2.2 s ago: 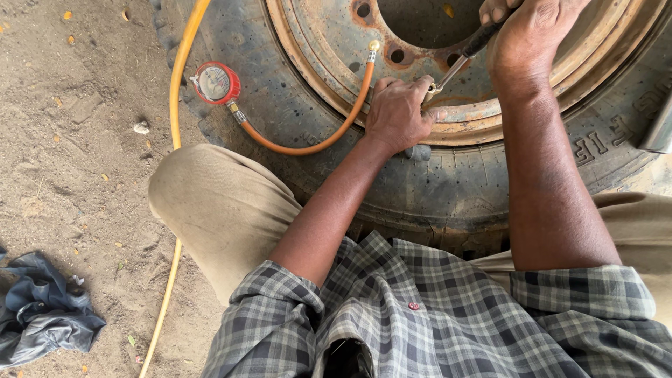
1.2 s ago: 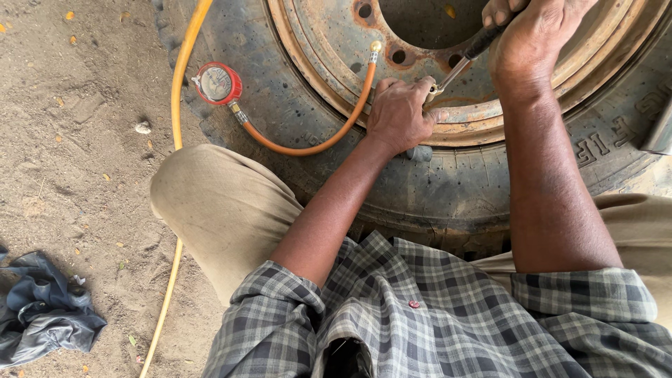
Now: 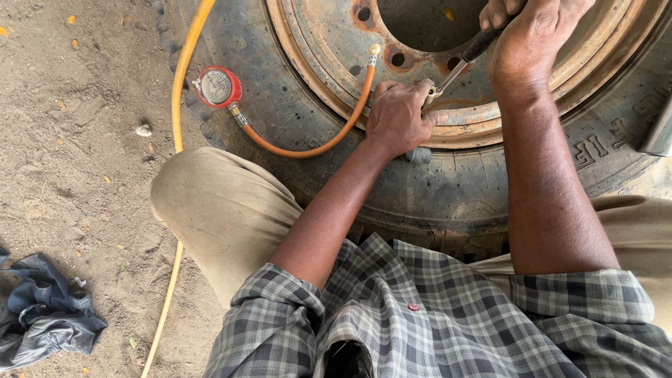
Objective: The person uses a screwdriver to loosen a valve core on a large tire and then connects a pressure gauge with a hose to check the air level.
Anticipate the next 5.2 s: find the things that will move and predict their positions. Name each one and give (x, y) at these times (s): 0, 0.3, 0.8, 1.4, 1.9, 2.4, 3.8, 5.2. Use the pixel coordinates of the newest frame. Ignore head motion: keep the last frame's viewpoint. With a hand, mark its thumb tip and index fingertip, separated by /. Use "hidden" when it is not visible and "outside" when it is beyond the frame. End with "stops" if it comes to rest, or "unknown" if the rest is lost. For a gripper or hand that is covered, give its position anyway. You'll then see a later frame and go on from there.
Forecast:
right hand: outside/(522, 10) outside/(523, 8) outside outside/(521, 3) outside/(522, 1) outside/(521, 2) outside/(517, 3) outside/(519, 8)

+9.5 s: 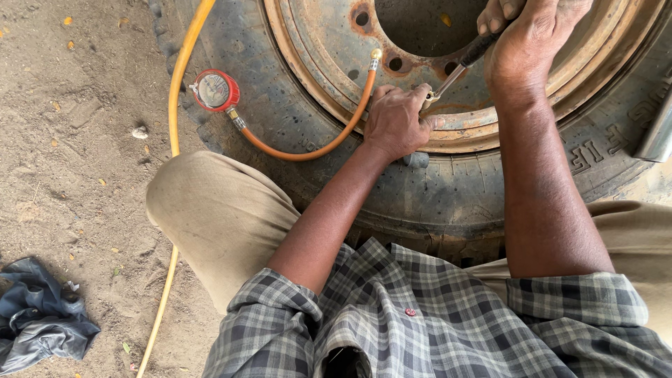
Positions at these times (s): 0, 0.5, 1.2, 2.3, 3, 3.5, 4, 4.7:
right hand: outside/(519, 16) outside/(519, 15) outside/(521, 21) outside/(523, 5) stops

